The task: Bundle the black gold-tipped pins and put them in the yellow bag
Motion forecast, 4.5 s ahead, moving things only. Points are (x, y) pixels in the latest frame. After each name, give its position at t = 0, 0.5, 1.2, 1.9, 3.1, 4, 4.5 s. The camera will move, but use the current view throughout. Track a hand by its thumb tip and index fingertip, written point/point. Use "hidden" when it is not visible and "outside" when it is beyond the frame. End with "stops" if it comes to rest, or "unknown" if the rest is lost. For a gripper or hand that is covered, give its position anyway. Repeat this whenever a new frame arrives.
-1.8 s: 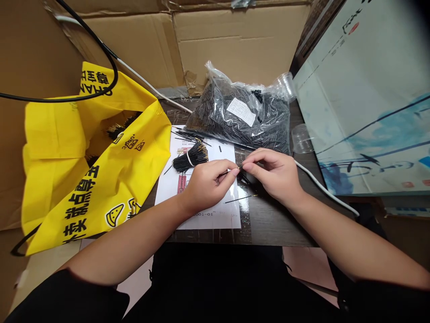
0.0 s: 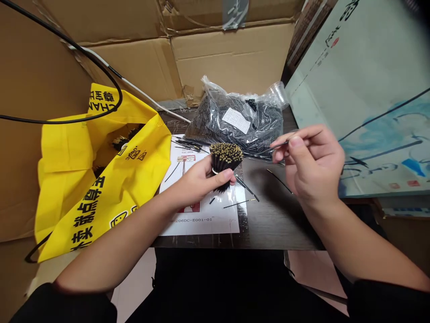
banded bundle of black gold-tipped pins: (225, 163) (228, 170) (229, 173) (231, 175) (235, 184) (230, 181) (229, 180)
single black gold-tipped pin: (279, 146) (253, 164) (257, 162) (271, 160) hidden (242, 176) (241, 171)
left hand: (235, 173)/(233, 176) (243, 188)/(236, 188) (234, 184)/(237, 179) (239, 197)/(235, 190) (228, 192)/(231, 180) (226, 188)/(226, 157) (226, 187)/(223, 157)
right hand: (289, 139)/(293, 143) (267, 155)/(267, 157) (265, 163)/(269, 159) (278, 157)/(285, 151) unknown

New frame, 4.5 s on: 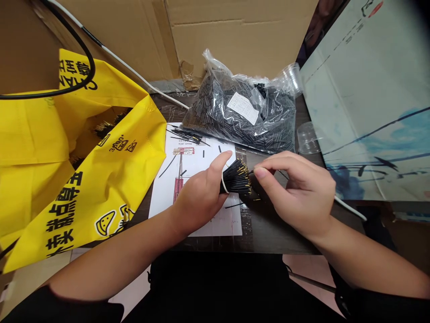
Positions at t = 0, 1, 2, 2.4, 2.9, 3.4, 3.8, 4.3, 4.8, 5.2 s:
banded bundle of black gold-tipped pins: (235, 179) (240, 171) (238, 167) (238, 168) (237, 167) (234, 166) (232, 165) (235, 167) (237, 166) (239, 164)
single black gold-tipped pin: (253, 171) (257, 166) (253, 164) (250, 165) (249, 164) (245, 161) hidden hidden hidden hidden
left hand: (229, 186)/(229, 152) (237, 189)/(233, 153) (238, 186)/(232, 151) (239, 187)/(232, 151) (237, 186)/(231, 152) stops
right hand: (258, 171)/(259, 175) (261, 164)/(262, 169) (249, 172)/(253, 159) (255, 169)/(252, 164) (253, 170)/(252, 167) (250, 172)/(244, 163) (245, 173)/(244, 166) (245, 172)/(247, 176) (250, 168)/(253, 161) (246, 170)/(247, 148)

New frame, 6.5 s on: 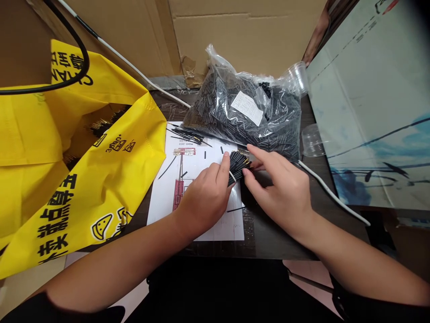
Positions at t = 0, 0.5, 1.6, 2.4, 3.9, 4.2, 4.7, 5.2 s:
banded bundle of black gold-tipped pins: (239, 166) (237, 165) (229, 177) (228, 179) (228, 177) (228, 178) (215, 159) (187, 140)
left hand: (236, 183)/(229, 154) (231, 181)/(227, 153) (228, 175)/(234, 159) (229, 172)/(235, 161) (228, 187)/(232, 159) (236, 190)/(230, 158) (217, 169)/(209, 137) (209, 147)/(199, 147)
right hand: (251, 170)/(248, 147) (252, 168)/(245, 147) (242, 174)/(242, 166) (241, 174)/(239, 163) (241, 172)/(237, 166) (239, 172)/(235, 166) (257, 173)/(255, 170) (255, 177)/(254, 182)

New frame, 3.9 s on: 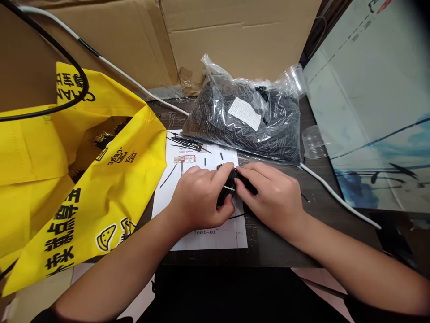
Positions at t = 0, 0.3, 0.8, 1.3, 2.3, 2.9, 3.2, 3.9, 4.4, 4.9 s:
banded bundle of black gold-tipped pins: (228, 184) (228, 185) (215, 166) (185, 151) (228, 180) (227, 181) (228, 180) (228, 180) (229, 177) (229, 175)
single black gold-tipped pin: hidden hidden (244, 184) (247, 183) (274, 163) (250, 159) (247, 157) (248, 163) (241, 168) hidden
left hand: (229, 194)/(231, 166) (237, 197)/(230, 165) (217, 177)/(208, 145) (207, 156)/(198, 156) (239, 203)/(238, 172) (237, 200)/(230, 156) (239, 197)/(225, 154) (229, 190)/(230, 154) (227, 185)/(219, 151) (226, 183)/(218, 150)
right hand: (241, 179)/(237, 172) (239, 179)/(235, 172) (258, 179)/(256, 175) (256, 182)/(256, 187) (267, 165)/(273, 164) (246, 171)/(250, 169) (244, 168)/(245, 171) (244, 171)/(245, 174) (246, 176)/(243, 174) (241, 180)/(237, 181)

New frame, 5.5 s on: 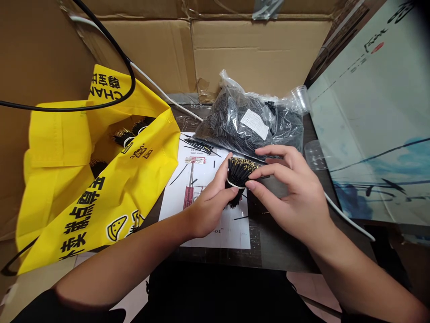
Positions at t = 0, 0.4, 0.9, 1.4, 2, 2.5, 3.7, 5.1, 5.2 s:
banded bundle of black gold-tipped pins: (240, 177) (240, 177) (241, 178) (243, 177) (245, 178) (242, 175) (202, 153) (223, 174) (233, 174)
single black gold-tipped pin: (288, 184) (288, 184) (288, 184) (288, 184) hidden hidden hidden (270, 186) (274, 186)
left hand: (239, 184)/(230, 153) (239, 184)/(231, 153) (242, 187)/(234, 155) (244, 188)/(234, 152) (245, 190)/(236, 152) (244, 187)/(237, 153) (224, 161)/(215, 159) (240, 186)/(233, 172) (252, 190)/(243, 177)
right hand: (252, 181)/(252, 179) (257, 178)/(258, 181) (253, 180)/(254, 183) (257, 177)/(262, 171) (259, 175)/(261, 178) (252, 173)/(253, 177) (269, 195)/(266, 198) (272, 195)/(266, 189) (274, 194)/(269, 185)

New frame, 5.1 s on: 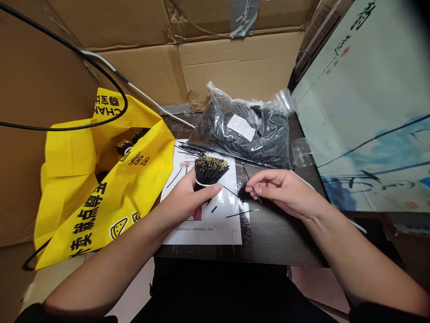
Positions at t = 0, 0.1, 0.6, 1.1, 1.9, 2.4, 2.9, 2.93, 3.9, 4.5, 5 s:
banded bundle of black gold-tipped pins: (208, 175) (216, 175) (227, 170) (225, 173) (230, 176) (238, 180) (227, 179) (226, 179) (232, 185) (233, 182) (234, 178)
single black gold-tipped pin: (252, 183) (255, 183) (262, 177) (245, 188) (267, 176) (271, 172) (278, 175) (279, 174) (251, 168) stops
left hand: (222, 184)/(220, 173) (232, 187)/(227, 176) (244, 185)/(239, 176) (245, 183)/(237, 185) (234, 186)/(238, 174) (249, 198)/(241, 164) (242, 190)/(236, 173) (241, 190)/(235, 173) (230, 200)/(235, 169) (237, 196)/(237, 162) (240, 200)/(227, 157)
right hand: (252, 191)/(248, 186) (253, 190)/(251, 182) (254, 182)/(255, 182) (249, 192)/(243, 191) (264, 173)/(266, 173) (274, 165)/(276, 165) (283, 170)/(284, 173) (282, 170)/(283, 173) (244, 172)/(247, 176) stops

